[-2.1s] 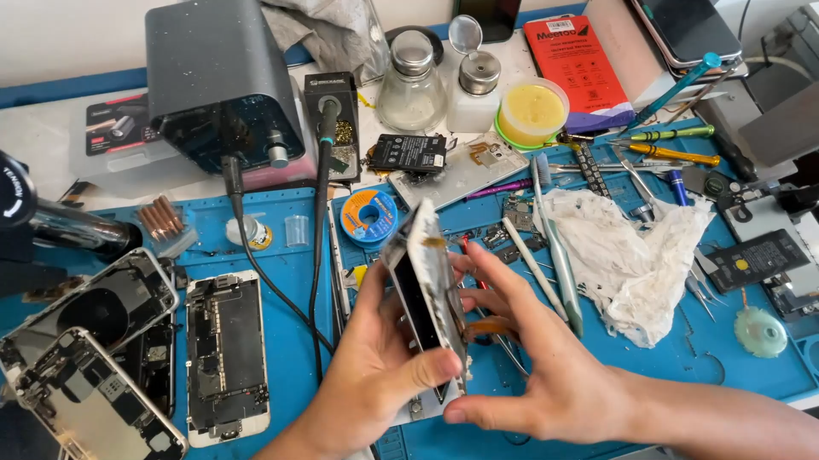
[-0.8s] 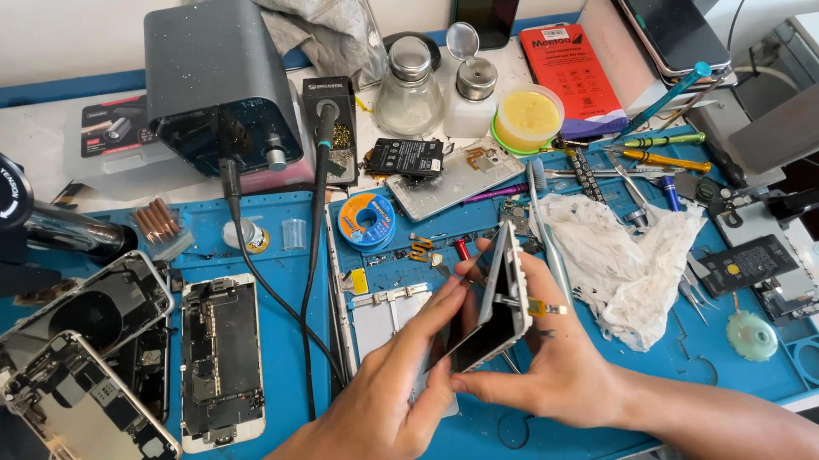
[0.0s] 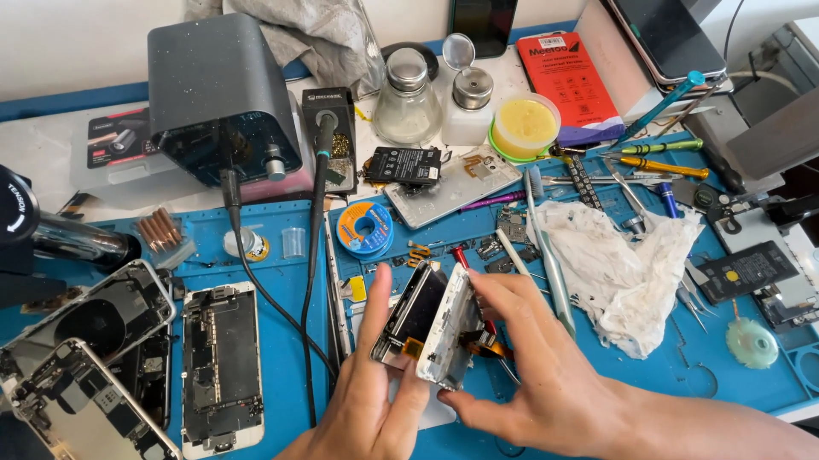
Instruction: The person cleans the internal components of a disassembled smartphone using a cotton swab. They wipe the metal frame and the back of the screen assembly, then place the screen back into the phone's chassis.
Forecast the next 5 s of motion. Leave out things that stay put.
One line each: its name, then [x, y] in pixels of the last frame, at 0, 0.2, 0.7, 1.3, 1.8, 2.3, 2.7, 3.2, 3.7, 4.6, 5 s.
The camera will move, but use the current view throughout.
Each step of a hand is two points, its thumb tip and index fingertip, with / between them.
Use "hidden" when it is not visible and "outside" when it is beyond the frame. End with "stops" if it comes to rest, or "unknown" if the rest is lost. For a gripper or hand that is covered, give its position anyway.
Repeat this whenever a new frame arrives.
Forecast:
white phone mid-frame with metal plate: [450, 326] [469, 319] [643, 276] [571, 214] [556, 218] [553, 214] [541, 220] [424, 310] [371, 289] [403, 296] [414, 313]
phone display panel with orange flex cable: [409, 314] [412, 311] [381, 294] [381, 320] [409, 315] [407, 316] [400, 323] [376, 313] [350, 302] stops
white-handled precision knife: [514, 256] [514, 256] [514, 256] [514, 256] [514, 256] [514, 256] [514, 256] [514, 256] [514, 256] [557, 247] [556, 324]
left hand: [427, 352]/[398, 270] [407, 339]/[385, 264] [367, 316]/[320, 248] [377, 324]/[324, 240] [403, 336]/[370, 255] [391, 328]/[400, 298] [365, 301]/[385, 279] [434, 360]/[456, 335] [393, 328]/[405, 292] [423, 354]/[432, 299] [442, 367]/[442, 317]
right hand: [447, 396]/[471, 273] [448, 391]/[489, 276] [579, 373]/[618, 248] [528, 288]/[622, 180] [511, 299]/[595, 212] [506, 298]/[588, 220] [498, 307]/[577, 225] [521, 431]/[488, 265] [516, 264]/[545, 261] [593, 211]/[574, 231] [508, 362]/[524, 358]

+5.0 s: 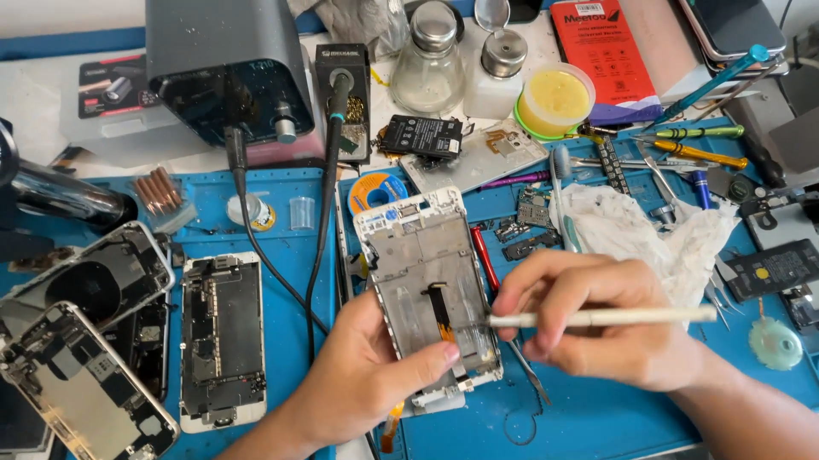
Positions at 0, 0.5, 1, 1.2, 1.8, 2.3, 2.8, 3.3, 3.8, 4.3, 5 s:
white-handled precision knife: [599, 317] [584, 322] [582, 323] [580, 319] [562, 308] stops
left hand: [456, 354]/[457, 300] [452, 343]/[462, 285] [452, 339]/[465, 288] [450, 338]/[462, 282] [447, 332]/[454, 280] [450, 335]/[458, 286] [450, 337]/[455, 286] [449, 336]/[455, 285] [449, 338]/[458, 287] [452, 337]/[454, 283] [452, 339]/[452, 284]
right hand: [529, 353]/[549, 349] [502, 347]/[507, 339] [505, 343]/[513, 342] [502, 338]/[512, 340] [493, 332]/[506, 333] stops

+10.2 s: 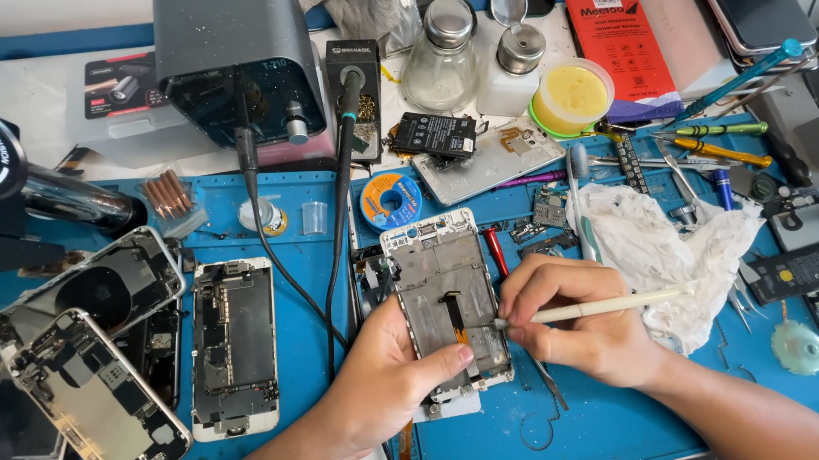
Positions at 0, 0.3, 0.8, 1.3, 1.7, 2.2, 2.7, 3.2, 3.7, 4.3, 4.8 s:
white-handled precision knife: [586, 308] [589, 311] [584, 314] [587, 315] [587, 325] [584, 323] [586, 325] [583, 325] [582, 325] stops
left hand: [473, 350]/[466, 290] [473, 350]/[465, 291] [474, 367]/[466, 294] [472, 364]/[464, 292] [471, 358]/[465, 296] [463, 329]/[466, 288] [458, 323]/[466, 279] [461, 326]/[467, 282] [460, 323]/[466, 280] [456, 318]/[456, 270] [455, 316]/[459, 273]
right hand: [507, 331]/[521, 331] [510, 334]/[519, 334] [511, 346]/[519, 344] [507, 342]/[518, 340] [503, 352]/[520, 355] [506, 351]/[519, 350] [504, 342]/[517, 345] [498, 348]/[516, 353] [500, 342]/[516, 347] [498, 337]/[509, 340] [497, 338]/[509, 345]

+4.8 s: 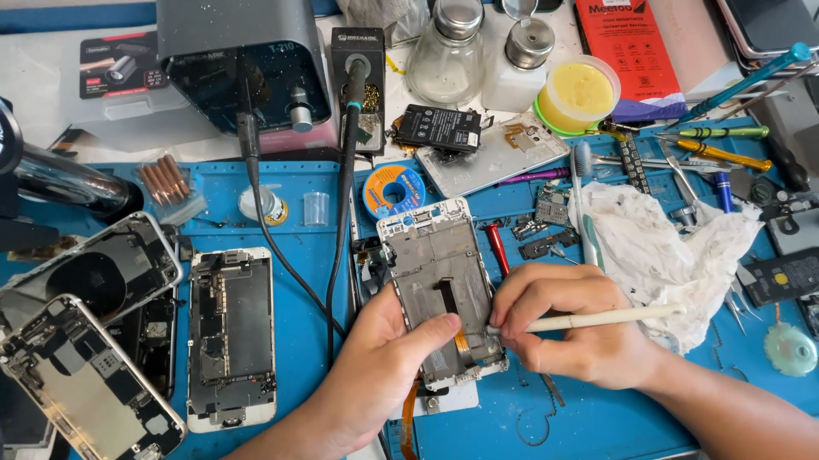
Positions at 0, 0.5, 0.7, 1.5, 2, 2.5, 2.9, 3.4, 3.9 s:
white-handled precision knife: [581, 321] [582, 320] [580, 315] [576, 296] [619, 264] [623, 292] [621, 339] [634, 339] [638, 354]
left hand: [459, 312]/[462, 269] [459, 314]/[464, 273] [454, 313]/[458, 263] [454, 313]/[464, 267] [473, 353]/[463, 285] stops
right hand: [501, 336]/[513, 342] [502, 340]/[513, 344] [501, 329]/[510, 333] [518, 325]/[526, 307] [602, 260]/[558, 284] [542, 324]/[546, 311] [521, 333]/[525, 336] [535, 335]/[533, 338] [535, 339]/[534, 343]

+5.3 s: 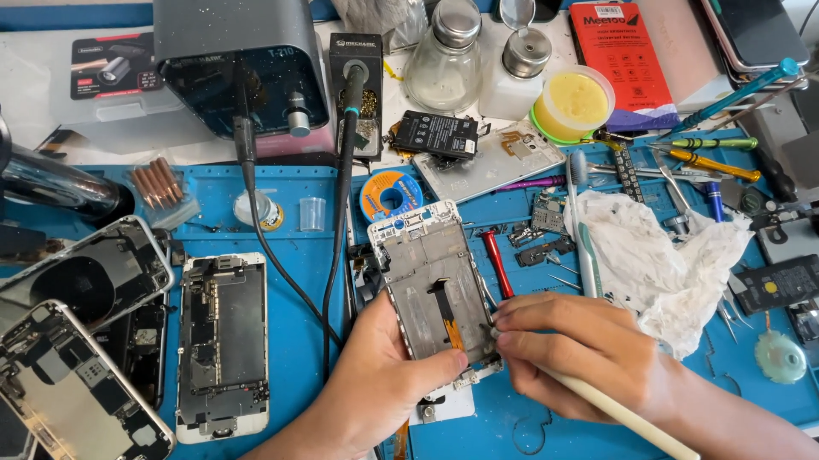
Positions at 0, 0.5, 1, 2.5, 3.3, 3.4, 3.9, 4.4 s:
white-handled precision knife: [596, 397] [605, 396] [572, 398] [591, 391] [546, 403] [569, 407] [589, 403] [617, 392]
right hand: [507, 360]/[501, 340] [513, 356]/[514, 349] [503, 357]/[514, 343] [515, 357]/[517, 340] [514, 389]/[498, 373] [514, 376]/[513, 365] [522, 376]/[513, 354] [539, 369]/[529, 387]

